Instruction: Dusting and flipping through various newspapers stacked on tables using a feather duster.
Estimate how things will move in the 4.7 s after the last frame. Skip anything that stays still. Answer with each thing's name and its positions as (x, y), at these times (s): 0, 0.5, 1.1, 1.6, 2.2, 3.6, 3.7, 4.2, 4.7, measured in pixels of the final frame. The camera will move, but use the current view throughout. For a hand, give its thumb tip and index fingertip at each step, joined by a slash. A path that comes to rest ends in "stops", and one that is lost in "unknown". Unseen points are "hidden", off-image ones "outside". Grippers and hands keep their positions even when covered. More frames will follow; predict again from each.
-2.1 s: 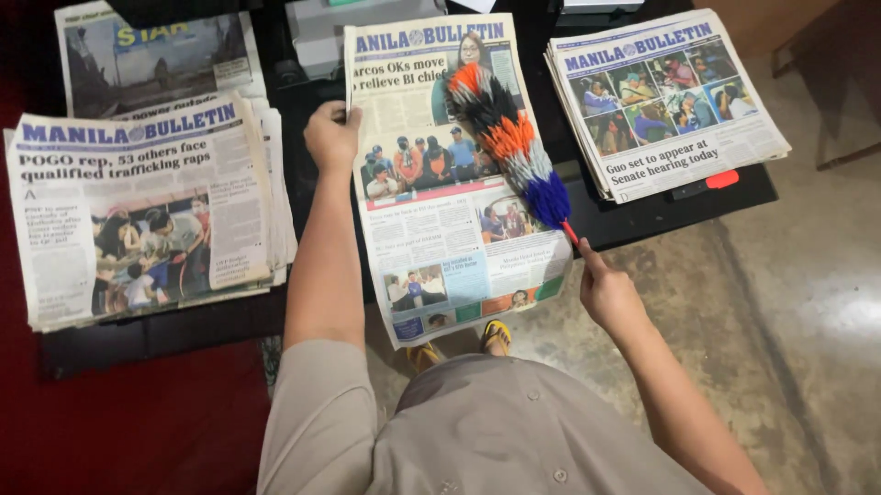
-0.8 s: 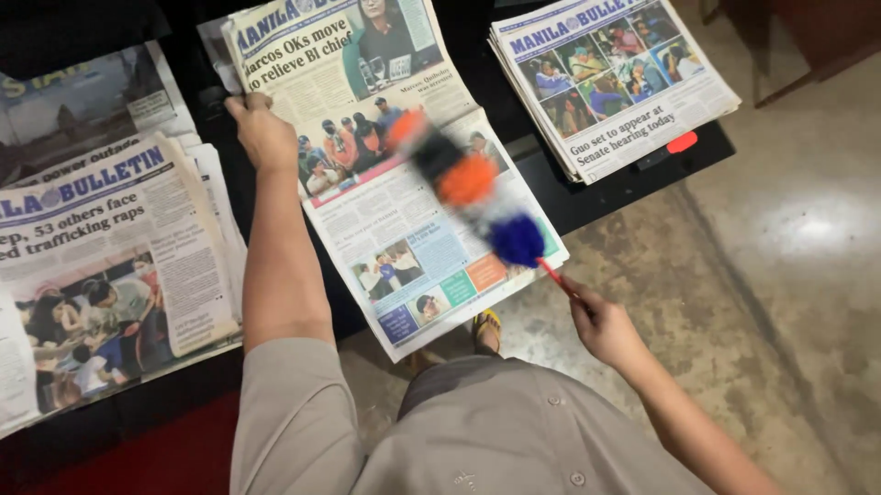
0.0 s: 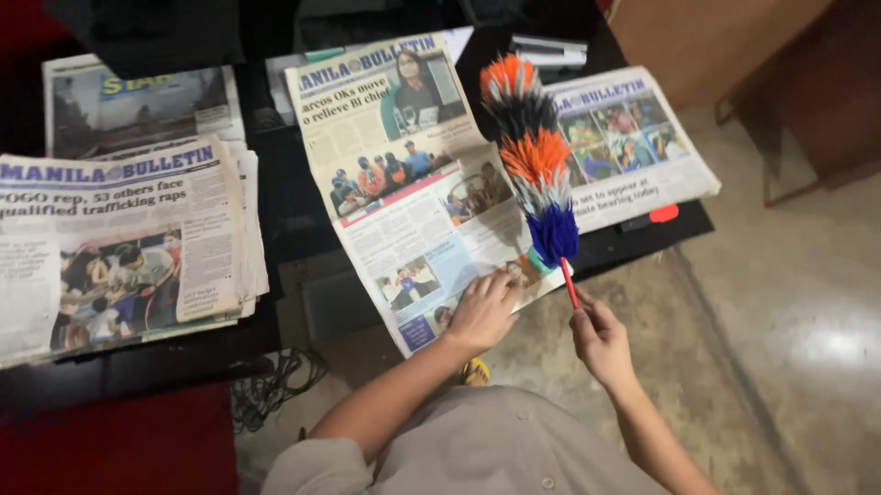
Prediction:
multicolored feather duster: (540, 173) (509, 168) (451, 157) (346, 245) (358, 228) (446, 170) (344, 224) (509, 182) (545, 183)
Manila Bulletin newspaper with Marcos headline: (417, 190) (377, 205) (337, 262) (241, 228) (298, 218) (322, 200) (321, 197) (299, 209) (291, 214)
left hand: (518, 318)/(520, 287) (413, 351)/(414, 349) (218, 362)/(223, 355) (120, 408)/(140, 372) (13, 377)/(69, 341) (113, 253)/(103, 263) (113, 251)/(100, 261) (405, 332)/(407, 311) (444, 337)/(443, 334)
right hand: (581, 311)/(573, 290) (575, 298)/(564, 280) (494, 308)/(493, 278) (458, 344)/(448, 324) (460, 320)/(452, 299) (467, 308)/(467, 285) (452, 333)/(443, 315) (532, 318)/(533, 297) (573, 329)/(571, 308)

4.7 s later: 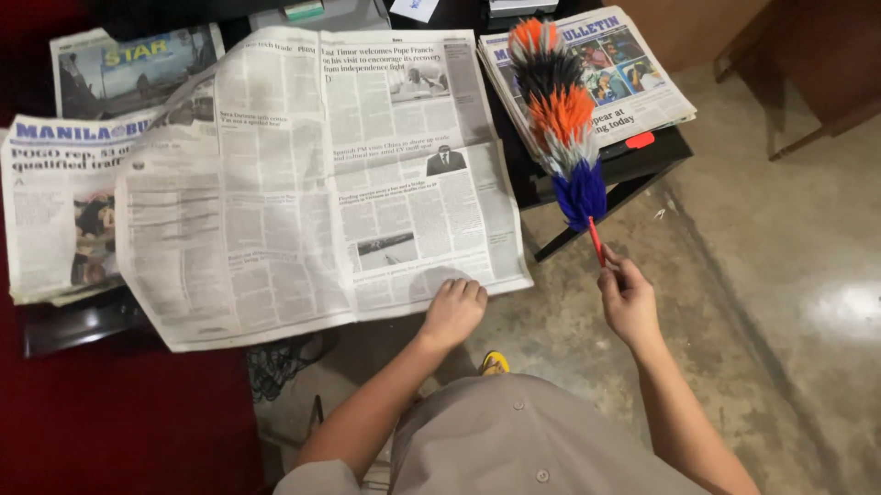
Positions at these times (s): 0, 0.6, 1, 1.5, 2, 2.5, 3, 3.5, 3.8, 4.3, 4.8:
multicolored feather duster: (567, 135) (574, 118) (482, 163) (486, 155) (448, 166) (464, 153) (346, 114) (377, 158) (506, 143) (543, 129) (599, 110)
Manila Bulletin newspaper with Marcos headline: (330, 186) (324, 186) (334, 177) (339, 170) (361, 168) (362, 172) (356, 171) (353, 170) (352, 168) (350, 165) (331, 160)
left hand: (481, 294)/(479, 292) (454, 259)/(440, 262) (308, 247)/(299, 255) (220, 337)/(213, 344) (160, 227)/(149, 228) (171, 185)/(157, 194) (179, 197)/(168, 204) (179, 196)/(166, 202) (176, 185)/(151, 182) (502, 269)/(501, 264) (485, 256)/(471, 256)
right hand: (606, 272)/(602, 253) (606, 256)/(600, 243) (526, 277)/(523, 256) (541, 258)/(537, 237) (532, 263)/(520, 240) (516, 264)/(515, 234) (414, 239)/(410, 219) (460, 276)/(454, 265) (530, 274)/(533, 241) (588, 267)/(585, 245) (642, 250)/(637, 236)

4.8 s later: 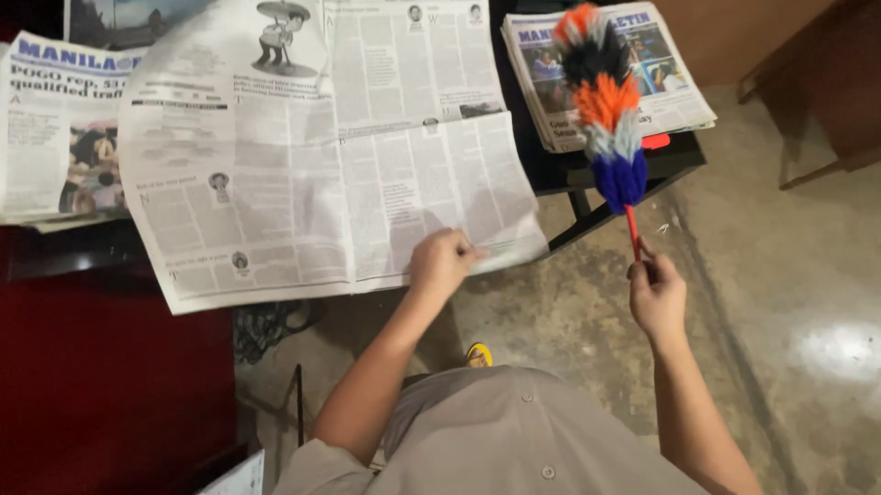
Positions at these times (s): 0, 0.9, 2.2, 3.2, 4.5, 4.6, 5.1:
multicolored feather duster: (610, 121) (492, 150) (309, 81) (544, 163) (497, 184) (493, 184) (494, 155)
Manila Bulletin newspaper with Marcos headline: (337, 144) (351, 160) (348, 158) (355, 153) (358, 174) (348, 178) (343, 170)
left hand: (481, 255)/(467, 254) (229, 315)/(238, 322) (181, 218)/(179, 231) (337, 247)/(328, 237) (324, 245)/(316, 247) (261, 272)/(265, 272) (168, 316)/(153, 314)
right hand: (638, 266)/(635, 251) (560, 259)/(551, 238) (379, 229)/(377, 200) (566, 305)/(563, 291) (544, 311)/(543, 284) (543, 307)/(537, 285) (535, 288)/(531, 259)

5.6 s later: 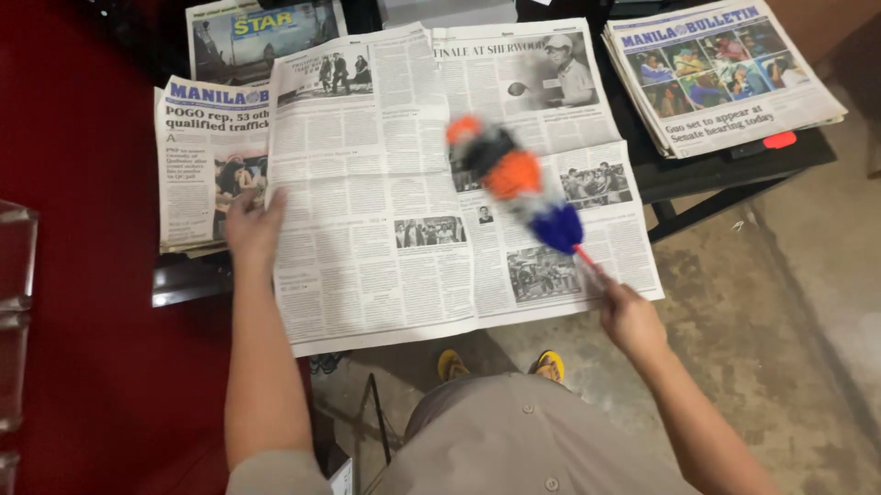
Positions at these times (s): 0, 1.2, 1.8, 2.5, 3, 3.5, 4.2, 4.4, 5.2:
multicolored feather duster: (523, 190) (585, 149) (573, 222) (692, 120) (573, 172) (578, 165) (476, 105) (358, 168) (503, 165)
left hand: (284, 192)/(261, 192) (301, 198)/(262, 193) (597, 283)/(596, 281) (498, 241)/(502, 246) (340, 296)/(333, 294) (293, 342)/(301, 330) (301, 246)/(291, 252) (299, 248)/(294, 251) (309, 189)/(298, 183)
right hand: (608, 299)/(596, 269) (617, 284)/(618, 264) (701, 304)/(682, 282) (716, 280)/(709, 264) (669, 278)/(652, 256) (659, 272)/(644, 251) (533, 225)/(523, 190) (499, 226)/(480, 199) (592, 255)/(603, 245)

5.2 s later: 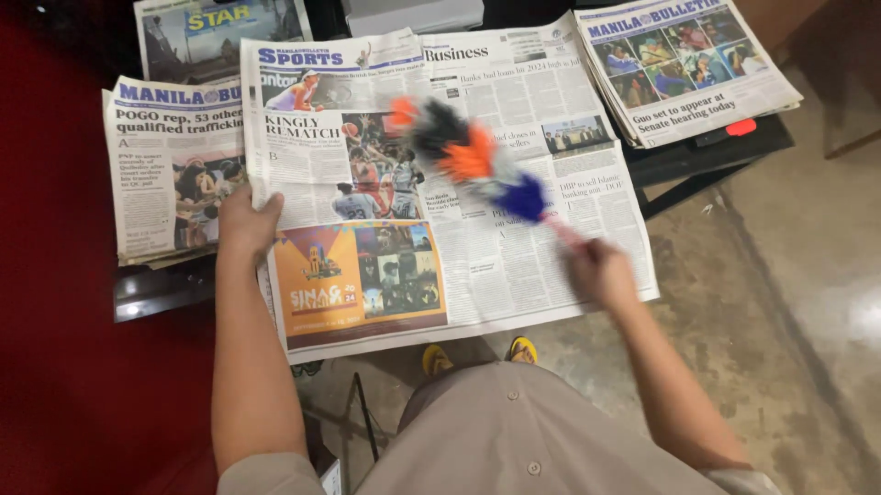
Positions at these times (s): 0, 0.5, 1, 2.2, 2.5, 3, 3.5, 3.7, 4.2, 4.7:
multicolored feather duster: (479, 168) (596, 100) (567, 60) (519, 208) (583, 146) (626, 138) (645, 104) (558, 150) (550, 136) (466, 192)
Manila Bulletin newspaper with Marcos headline: (440, 186) (432, 180) (411, 148) (402, 137) (403, 144) (406, 146) (414, 144) (415, 151) (410, 148) (406, 154)
left hand: (279, 200)/(267, 194) (261, 196)/(246, 175) (245, 186)/(234, 179) (394, 226)/(388, 203) (539, 266)/(537, 262) (531, 262)/(535, 256) (451, 236)/(446, 237) (397, 255)/(398, 260) (305, 293)/(296, 288) (273, 185)/(263, 195)
right hand: (570, 255)/(580, 245) (595, 236)/(612, 241) (595, 187)/(612, 199) (610, 298)/(612, 289) (639, 275)/(637, 267) (691, 255)/(693, 248) (647, 260)/(652, 227) (634, 263)/(625, 233) (613, 257)/(610, 227) (553, 293)/(543, 268)

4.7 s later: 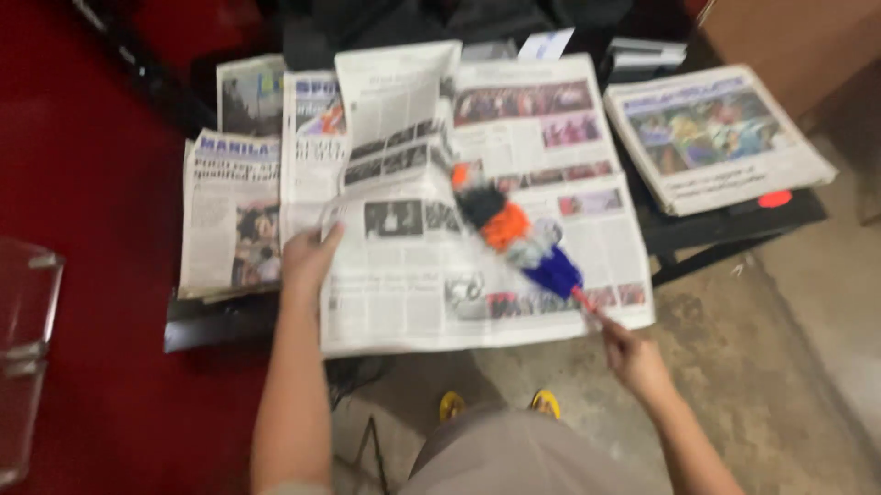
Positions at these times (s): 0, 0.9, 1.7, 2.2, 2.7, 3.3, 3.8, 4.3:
multicolored feather duster: (518, 239) (432, 137) (637, 187) (765, 196) (769, 171) (755, 171) (597, 212) (581, 178)
Manila Bulletin newspaper with Marcos headline: (461, 203) (449, 207) (460, 199) (457, 212) (440, 209) (466, 211) (473, 203) (458, 193)
left hand: (341, 230)/(328, 238) (297, 264)/(282, 268) (297, 264)/(282, 270) (377, 237)/(369, 238) (579, 321)/(581, 308) (569, 259)/(564, 247) (400, 287)/(379, 297) (274, 342)/(288, 316)
right hand: (606, 340)/(595, 315) (501, 253)/(489, 224) (669, 328)/(666, 320) (779, 346)/(788, 322) (802, 319)/(806, 293) (783, 315)/(785, 290) (674, 327)/(665, 298) (641, 299)/(637, 271)

